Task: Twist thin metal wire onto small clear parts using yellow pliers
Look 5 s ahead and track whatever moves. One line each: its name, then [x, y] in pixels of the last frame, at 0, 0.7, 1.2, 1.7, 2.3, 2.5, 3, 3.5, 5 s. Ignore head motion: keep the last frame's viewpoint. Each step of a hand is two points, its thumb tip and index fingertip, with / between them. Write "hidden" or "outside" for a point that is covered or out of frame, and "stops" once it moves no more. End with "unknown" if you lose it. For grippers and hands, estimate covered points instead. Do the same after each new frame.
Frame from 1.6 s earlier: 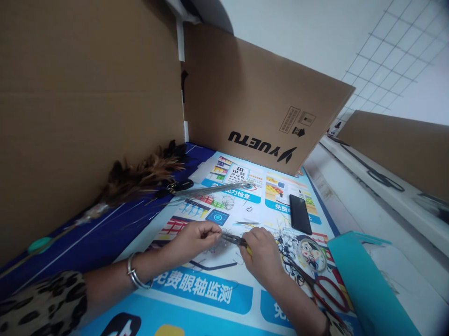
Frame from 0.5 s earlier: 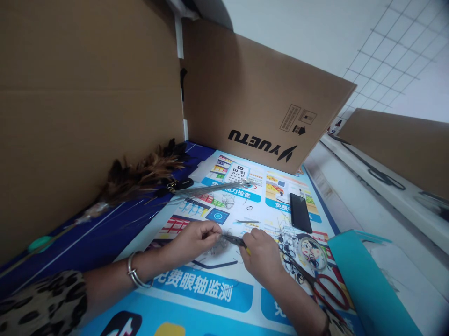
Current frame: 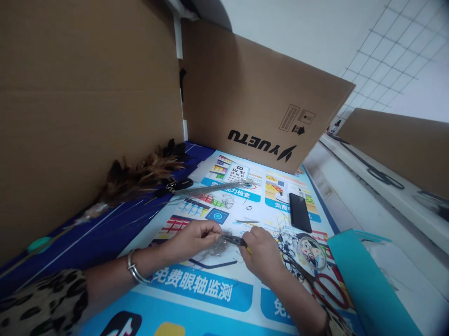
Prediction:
right hand: [242, 246]/[246, 245] [238, 248]/[244, 249] [238, 250]/[243, 250] [238, 250]/[242, 250] [240, 250]/[242, 250] [240, 250]/[243, 250] [240, 247]/[243, 246] [240, 249]/[244, 247] [244, 239]/[244, 231]

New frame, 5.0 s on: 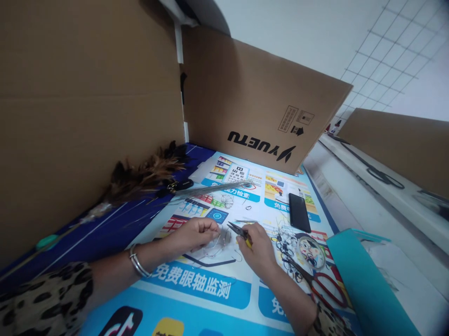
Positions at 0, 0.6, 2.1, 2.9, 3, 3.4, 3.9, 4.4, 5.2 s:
yellow-handled pliers: [242, 233] [246, 236] [262, 252] [254, 252] [254, 251] [256, 251] [252, 255] [250, 253] [241, 254]
left hand: [220, 232]/[217, 237] [220, 228]/[219, 233] [214, 218]/[217, 219] [214, 220]/[217, 220] stops
right hand: [242, 238]/[243, 231] [245, 238]/[249, 233] [263, 256]/[268, 249] [252, 257]/[258, 253] [252, 256]/[258, 252] [254, 256]/[259, 252] [248, 261]/[255, 257] [247, 259]/[252, 253] [238, 261]/[247, 258]

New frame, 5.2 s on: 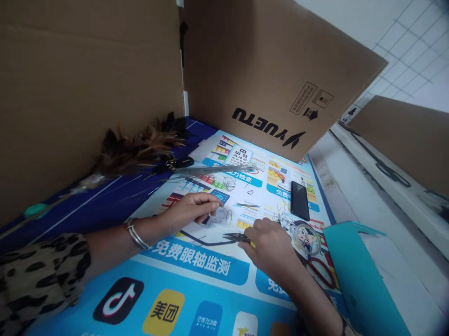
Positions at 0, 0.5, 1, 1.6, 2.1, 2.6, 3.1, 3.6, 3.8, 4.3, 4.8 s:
yellow-handled pliers: [243, 238] [222, 244] [229, 240] [236, 231] [235, 231] [235, 234] [241, 228] stops
left hand: [218, 204]/[221, 206] [216, 202]/[221, 203] [218, 202]/[221, 205] [222, 206]/[225, 206] [223, 208]/[224, 207] [222, 210]/[220, 208] [220, 213]/[220, 211] [219, 215]/[221, 215] [218, 216]/[221, 216] [218, 218]/[221, 218] [222, 208]/[220, 217]
right hand: [240, 244]/[248, 241] [229, 244]/[230, 244] [232, 243]/[235, 242] [234, 236]/[231, 247] [232, 235]/[229, 247] [230, 238]/[236, 247] [237, 231]/[238, 229] [239, 230]/[241, 226] stops

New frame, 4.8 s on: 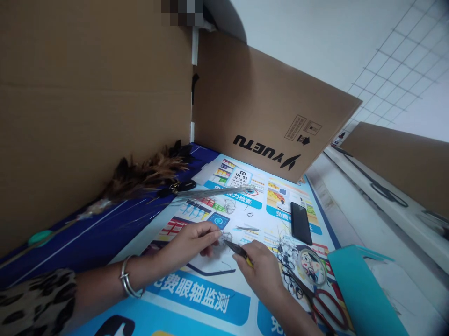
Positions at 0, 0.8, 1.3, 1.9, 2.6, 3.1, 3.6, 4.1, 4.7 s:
yellow-handled pliers: [241, 252] [246, 245] [248, 245] [249, 243] [247, 245] stops
left hand: [221, 233]/[220, 242] [222, 237]/[215, 250] [223, 238]/[223, 243] [222, 239]/[225, 225] [219, 245]/[230, 234] [222, 246]/[229, 231] [224, 246]/[229, 244] [221, 244]/[224, 246] [221, 243]/[222, 247]
right hand: [239, 255]/[242, 255] [244, 248]/[246, 247] [245, 247]/[247, 247] [246, 246]/[248, 247] [244, 248]/[246, 248] [243, 249]/[246, 249] [243, 250]/[245, 248] [241, 250]/[244, 253] [243, 250]/[246, 253]

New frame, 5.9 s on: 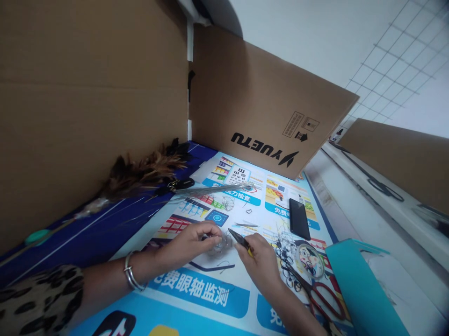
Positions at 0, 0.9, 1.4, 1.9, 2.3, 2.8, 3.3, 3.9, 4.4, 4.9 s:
yellow-handled pliers: [244, 243] [240, 245] [239, 246] [239, 247] [238, 248] [236, 252] stops
small clear part with thin wire: [223, 243] [219, 245] [217, 247] [217, 248] stops
left hand: [220, 238]/[220, 243] [218, 236]/[222, 240] [219, 239]/[221, 243] [218, 240]/[221, 244] [219, 244]/[218, 251] [218, 251]/[217, 255] stops
right hand: [240, 245]/[243, 248] [239, 248]/[241, 246] [237, 250]/[240, 247] [238, 251]/[242, 249] [239, 252]/[243, 250] [238, 254]/[243, 254] [238, 258]/[242, 256] [237, 257]/[241, 255] [234, 257]/[240, 256] [238, 255]/[243, 253]

